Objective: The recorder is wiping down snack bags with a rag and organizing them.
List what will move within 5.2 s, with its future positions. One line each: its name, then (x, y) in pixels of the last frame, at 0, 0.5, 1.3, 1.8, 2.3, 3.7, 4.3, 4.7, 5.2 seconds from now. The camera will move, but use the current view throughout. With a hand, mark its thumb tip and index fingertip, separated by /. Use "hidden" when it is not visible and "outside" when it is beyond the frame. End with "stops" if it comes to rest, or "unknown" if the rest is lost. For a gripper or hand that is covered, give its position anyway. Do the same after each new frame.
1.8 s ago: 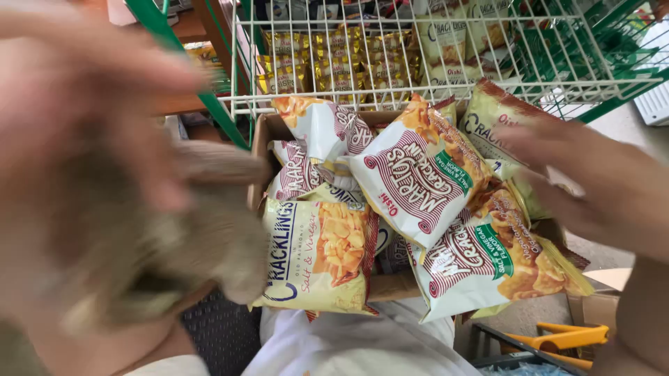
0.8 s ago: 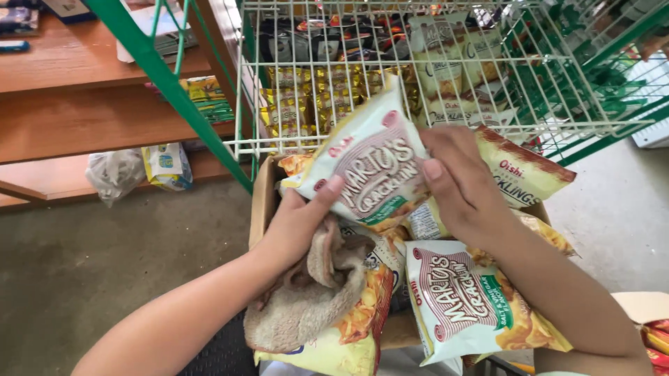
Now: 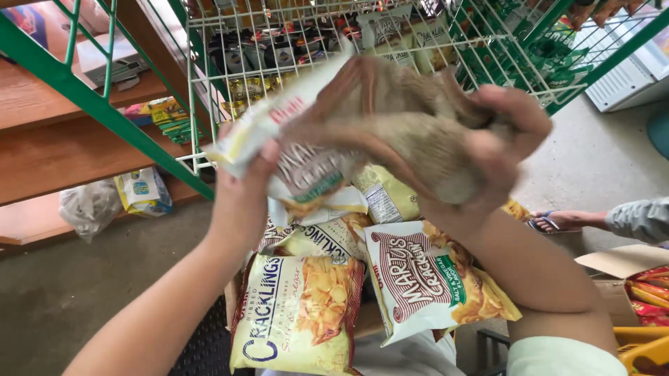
brown rag: (413, 131) (353, 134) (357, 152) (361, 159) (366, 156) (362, 166) (360, 173) (392, 151) (368, 182)
white Marty's Cracklin' snack bag: (303, 146) (342, 205) (328, 208) (319, 207) (322, 205) (320, 214) (294, 160) (287, 123) (241, 30)
left hand: (270, 150)/(248, 119) (342, 229)/(335, 203) (336, 232)/(338, 207) (341, 235)/(339, 219) (341, 232)/(339, 215) (344, 245)/(343, 236) (291, 189)/(265, 159) (267, 119)/(264, 124) (222, 31)/(223, 19)
right hand: (370, 153)/(473, 144) (355, 161)/(338, 138) (323, 200)/(319, 184) (327, 199)/(325, 177) (336, 191)/(336, 166) (332, 214)/(336, 198) (337, 220)/(337, 198) (379, 191)/(377, 167) (346, 210)/(348, 192)

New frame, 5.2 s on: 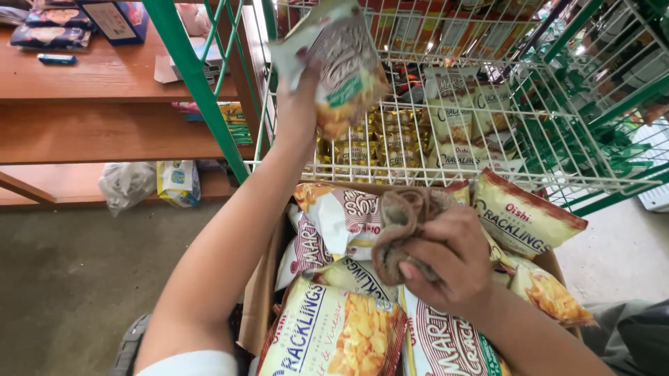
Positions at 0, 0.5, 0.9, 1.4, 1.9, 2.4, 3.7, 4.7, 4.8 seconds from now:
brown rag: (408, 230) (398, 248) (400, 247) (406, 245) (426, 289) (406, 234) stops
white Marty's Cracklin' snack bag: (332, 68) outside (333, 24) (331, 16) (364, 33) (351, 13) (320, 9) stops
left hand: (315, 65)/(317, 53) outside (310, 19)/(308, 15) (307, 13)/(301, 10) (332, 25)/(330, 13) (312, 0)/(316, 1) (316, 50)/outside (311, 37)/outside (314, 45)/outside
right hand: (400, 264)/(405, 245) (392, 282)/(397, 261) (391, 280)/(397, 262) (399, 279)/(403, 258) (412, 269)/(398, 207) (365, 79)/(414, 3) (328, 54)/outside (328, 55)/outside (326, 58)/outside

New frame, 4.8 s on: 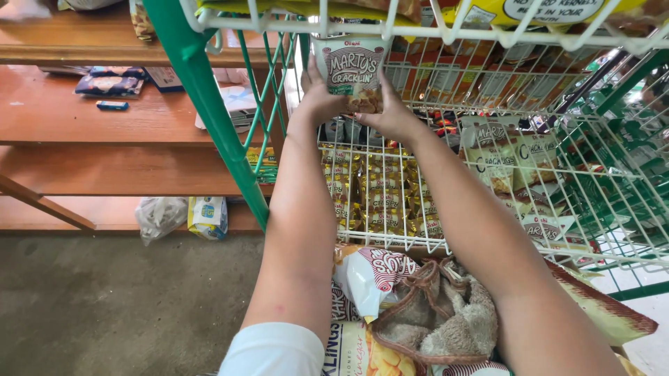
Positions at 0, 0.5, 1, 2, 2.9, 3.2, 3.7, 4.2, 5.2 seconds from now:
white Marty's Cracklin' snack bag: (352, 71) (354, 66) (353, 67) (356, 73) (356, 80) (358, 84) (362, 73) (365, 73) (379, 93)
left hand: (345, 102)/(307, 52) (338, 110)/(332, 68) (344, 112)/(330, 66) (339, 98)/(336, 73) (341, 77)/(326, 67) (343, 81)/(325, 63) (355, 69)/(323, 45) (341, 60)/(343, 65) (361, 62)/(330, 65)
right hand: (358, 119)/(384, 61) (360, 132)/(366, 91) (360, 129)/(365, 92) (365, 125)/(372, 96) (379, 123)/(377, 108) (380, 120)/(379, 114) (382, 120)/(388, 118) (369, 101)/(393, 49) (391, 321)/(358, 252)

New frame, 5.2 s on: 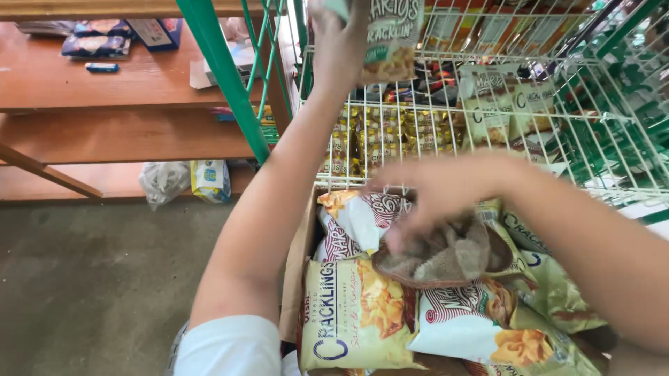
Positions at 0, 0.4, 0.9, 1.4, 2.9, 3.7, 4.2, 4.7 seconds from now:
brown rag: (444, 251) (476, 265) (403, 149) (431, 151) (434, 191) (414, 223) (433, 194) (447, 163)
white Marty's Cracklin' snack bag: (382, 31) (386, 134) (374, 152) (388, 156) (383, 221) (386, 191) (388, 215) (381, 200)
left hand: outside/(329, 3) (376, 148)/(340, 115) (378, 176)/(360, 121) (400, 180)/(376, 102) (378, 241)/(358, 222) (359, 230)/(349, 216) (389, 234)/(364, 210) (374, 221)/(350, 156)
right hand: (396, 250)/(362, 194) (473, 229)/(433, 200) (375, 165)/(372, 132) (416, 127)/(428, 90) (416, 164)/(421, 139) (361, 242)/(332, 234) (415, 150)/(421, 126) (444, 141)/(459, 109)

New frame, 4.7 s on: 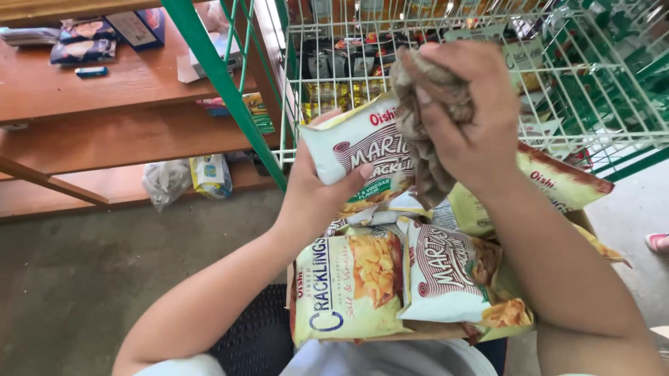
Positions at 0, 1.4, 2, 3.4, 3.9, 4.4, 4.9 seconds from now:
brown rag: (431, 115) (407, 187) (424, 165) (454, 194) (490, 157) (426, 182) (370, 235)
white Marty's Cracklin' snack bag: (371, 155) (376, 188) (380, 193) (361, 161) (364, 165) (360, 175) (360, 165)
left hand: (366, 174)/(338, 115) (384, 210)/(371, 178) (379, 212)/(380, 185) (342, 185)/(354, 165) (322, 176)/(347, 167) (330, 172)/(353, 177) (332, 169)/(361, 179)
right hand: (423, 88)/(432, 51) (394, 192)/(398, 170) (403, 177)/(407, 146) (443, 191)/(451, 127) (492, 128)/(525, 98) (404, 173)/(437, 144) (358, 234)/(342, 206)

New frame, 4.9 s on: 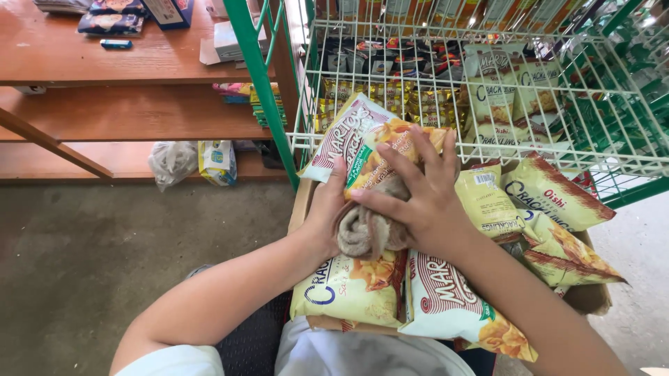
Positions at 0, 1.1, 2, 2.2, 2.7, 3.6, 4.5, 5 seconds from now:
brown rag: (374, 221) (400, 174) (454, 179) (467, 167) (396, 192) (445, 166) (487, 173) (458, 175)
white Marty's Cracklin' snack bag: (371, 155) (374, 140) (371, 162) (378, 157) (376, 145) (370, 152) (372, 139) (377, 143)
left hand: (343, 154)/(370, 169) (348, 176)/(372, 154) (331, 198)/(350, 109) (370, 176)/(364, 149) (338, 144)/(362, 154) (343, 149)/(359, 156) (344, 144)/(356, 150) (350, 153)/(362, 156)
right hand: (363, 220)/(350, 190) (378, 207)/(380, 157) (420, 190)/(470, 104) (429, 178)/(476, 103) (378, 218)/(377, 174) (446, 158)/(456, 121) (533, 167)/(524, 123) (456, 157)/(456, 142)

